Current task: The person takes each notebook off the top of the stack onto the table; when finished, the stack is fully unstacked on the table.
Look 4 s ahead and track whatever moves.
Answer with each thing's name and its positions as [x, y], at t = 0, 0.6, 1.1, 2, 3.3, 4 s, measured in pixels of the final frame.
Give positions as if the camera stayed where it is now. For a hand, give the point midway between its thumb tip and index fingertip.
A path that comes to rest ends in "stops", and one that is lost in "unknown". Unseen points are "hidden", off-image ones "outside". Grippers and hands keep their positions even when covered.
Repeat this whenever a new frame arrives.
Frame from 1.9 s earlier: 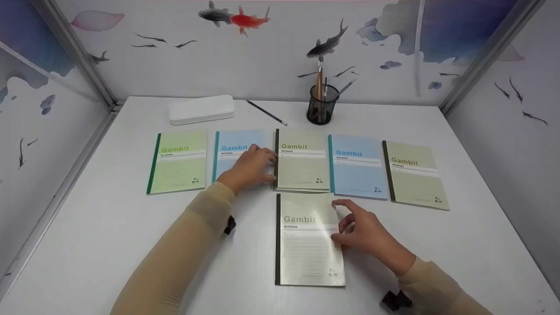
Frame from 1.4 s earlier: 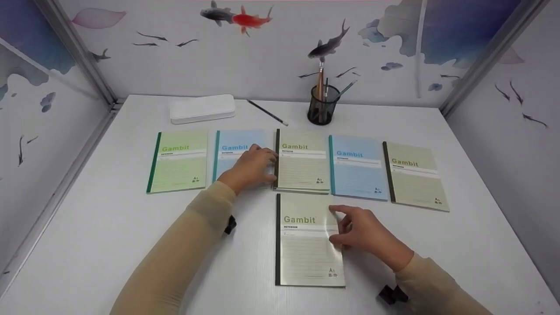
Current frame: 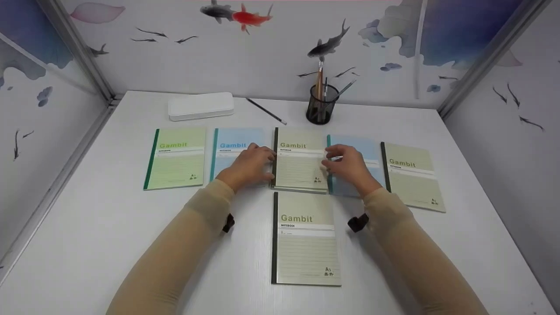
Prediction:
beige Gambit notebook with dark spine: [300, 157] [300, 157] [301, 158] [303, 158] [325, 169] [361, 199]
right hand: [327, 157] [324, 155] [324, 156] [330, 155] [355, 163] [390, 193]

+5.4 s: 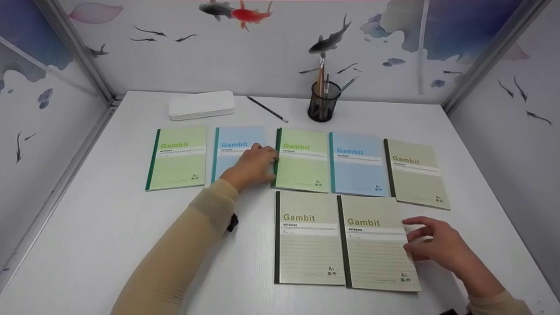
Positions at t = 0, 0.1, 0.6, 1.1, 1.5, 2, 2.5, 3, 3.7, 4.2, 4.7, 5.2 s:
left hand: [282, 167] [282, 168] [282, 167] [282, 168] [282, 168] [282, 168] [282, 167] [282, 167] [286, 169] [284, 165] [285, 164] [285, 152]
right hand: [406, 235] [406, 235] [403, 237] [396, 229] [364, 196] [330, 171] [328, 166] stops

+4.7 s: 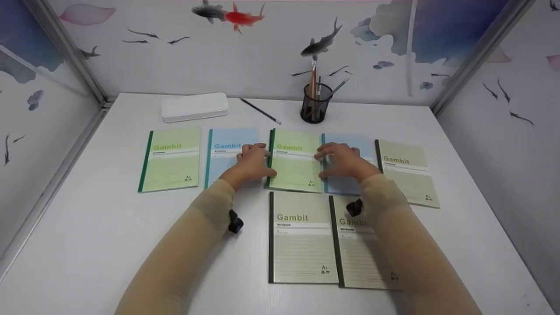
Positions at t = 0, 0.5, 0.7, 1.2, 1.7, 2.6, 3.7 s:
green Gambit notebook: [295, 159] [296, 156] [296, 155] [297, 155] [283, 154] [239, 201] [229, 233]
left hand: [278, 164] [278, 152] [278, 146] [279, 149] [261, 150] [214, 198] [206, 228]

